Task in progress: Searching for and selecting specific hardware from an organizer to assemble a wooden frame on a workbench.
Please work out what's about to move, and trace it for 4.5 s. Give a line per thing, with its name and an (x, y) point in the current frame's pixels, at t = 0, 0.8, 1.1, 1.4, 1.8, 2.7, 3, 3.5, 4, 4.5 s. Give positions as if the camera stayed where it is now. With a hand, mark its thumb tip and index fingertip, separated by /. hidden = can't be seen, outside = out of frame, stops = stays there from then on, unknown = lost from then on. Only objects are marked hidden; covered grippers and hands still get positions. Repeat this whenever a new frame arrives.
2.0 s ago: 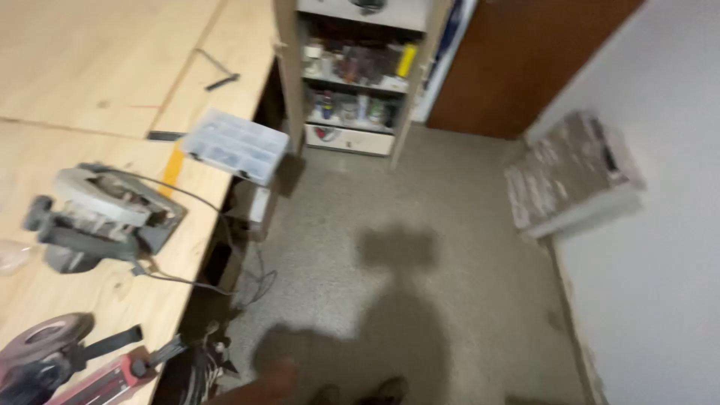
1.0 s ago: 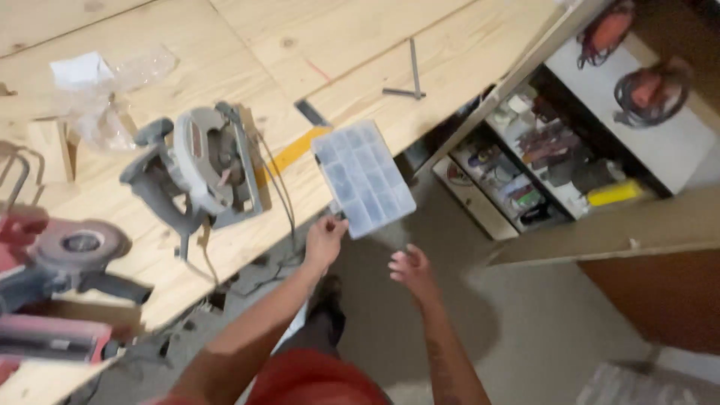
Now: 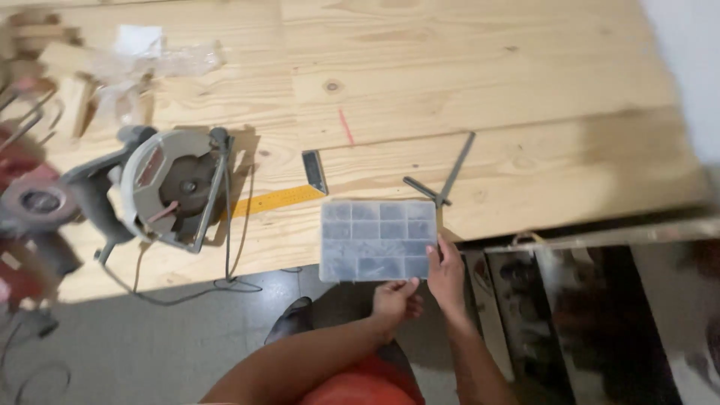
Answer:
clear plastic hardware organizer: (378, 241) (343, 236) (342, 232) (343, 232) (343, 231) (341, 220) (335, 218) stops
left hand: (416, 278)/(415, 289) (384, 268)/(387, 284) (320, 275)/(327, 283) (309, 272)/(315, 290) (309, 268)/(321, 287) (271, 167)/(291, 164) (265, 196)/(273, 184) (252, 250)/(253, 247) (279, 245)/(277, 239) (277, 243)/(276, 238)
right hand: (430, 247)/(436, 236) (407, 251)/(407, 257) (385, 272)/(380, 273) (384, 267)/(375, 276) (389, 258)/(384, 273) (361, 164)/(364, 151) (329, 191)/(327, 185) (296, 213)/(297, 213) (299, 215)/(292, 209) (297, 207)/(289, 209)

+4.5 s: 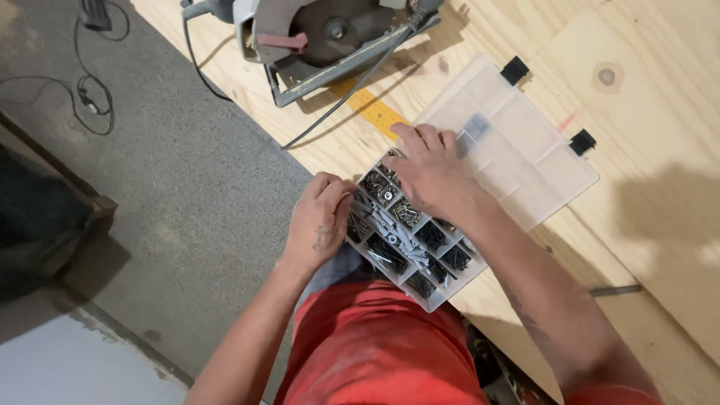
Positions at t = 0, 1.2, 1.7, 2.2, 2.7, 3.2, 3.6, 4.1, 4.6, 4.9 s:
small steel nut: hidden hidden hidden (404, 172) (426, 166) (427, 166) (446, 165) (440, 179) (443, 174) (450, 172)
left hand: (350, 196)/(355, 189) (373, 186)/(380, 173) (385, 174)/(383, 167) (385, 169)/(382, 171) (387, 175)/(384, 180) (382, 170)/(391, 170) (399, 178)/(401, 188) (396, 173)/(391, 179) (399, 176)/(388, 170) (386, 162)/(389, 171)
right hand: (404, 175)/(396, 167) (431, 162)/(422, 155) (412, 174)/(413, 173) (406, 176)/(411, 171) (429, 160)/(420, 164) (433, 161)/(428, 156) (447, 171)/(442, 160) (438, 184)/(441, 175) (440, 180)/(437, 173) (445, 176)/(444, 168)

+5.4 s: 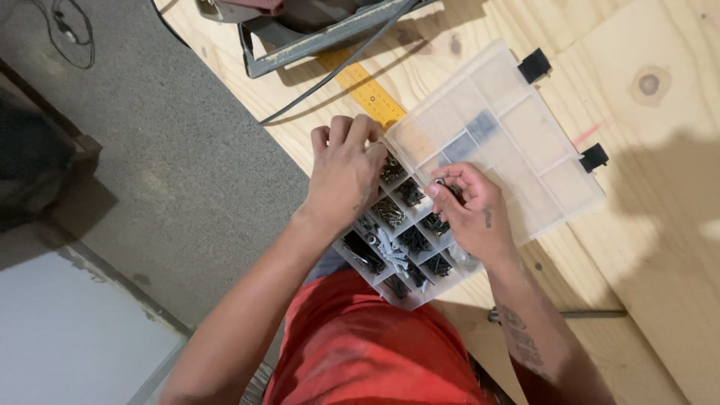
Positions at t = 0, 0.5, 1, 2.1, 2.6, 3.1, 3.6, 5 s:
small steel nut: (439, 181) (438, 181) (439, 182) (449, 194) (443, 213) (426, 211) (428, 213) (424, 241)
left hand: (377, 161)/(371, 169) (397, 175)/(392, 179) (382, 173)/(383, 184) (374, 174)/(392, 183) (375, 167)/(390, 176) (351, 150)/(372, 153) (379, 182)/(379, 190) (422, 240)/(421, 252)
right hand: (432, 186)/(434, 176) (430, 187)/(435, 176) (433, 186)/(434, 175) (444, 200)/(444, 189) (436, 219)/(434, 206) (427, 214)/(420, 201) (432, 215)/(428, 201) (433, 263)/(434, 240)

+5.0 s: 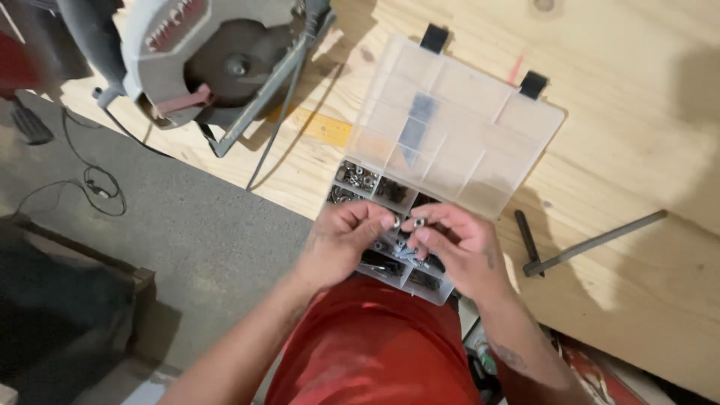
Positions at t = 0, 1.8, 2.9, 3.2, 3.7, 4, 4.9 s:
small steel nut: (420, 223) hidden hidden hidden hidden outside outside
left hand: (393, 217)/(398, 227) (129, 354)/(134, 357) outside outside outside outside outside
right hand: (419, 233)/(413, 214) (168, 277)/(175, 280) outside outside outside outside outside

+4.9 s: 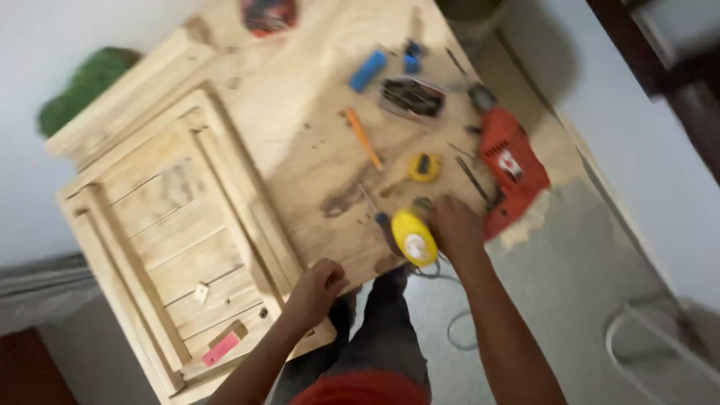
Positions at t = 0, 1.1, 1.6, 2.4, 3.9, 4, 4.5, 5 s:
small steel nut: hidden (163, 400) outside outside hidden outside outside (180, 391)
long steel bolt: hidden (163, 382) outside outside outside outside outside (239, 294)
left hand: (347, 281)/(343, 275) outside/(160, 393) outside outside outside outside outside/(163, 399) (182, 402)/(176, 376)
right hand: (424, 214)/(439, 211) (191, 374)/(195, 367) outside outside outside outside outside (236, 297)/(245, 286)

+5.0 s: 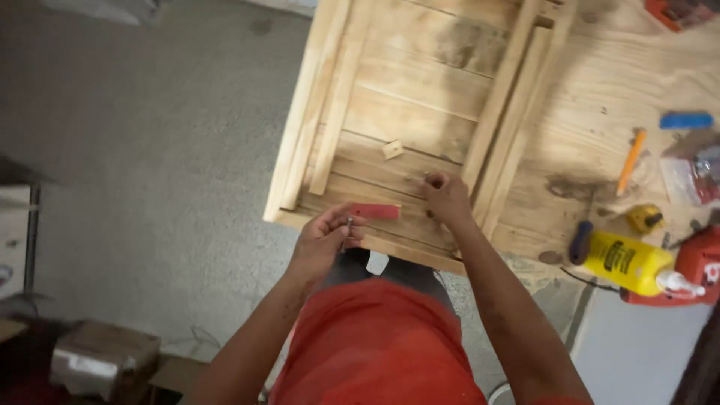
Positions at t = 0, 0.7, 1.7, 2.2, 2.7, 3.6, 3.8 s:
small steel nut: (350, 220) (353, 245) (247, 298) (86, 393) outside hidden hidden
long steel bolt: (347, 233) (354, 259) (246, 303) (86, 383) outside outside outside
left hand: (348, 232)/(352, 204) (353, 253)/(354, 235) (258, 296)/(249, 294) outside outside outside outside

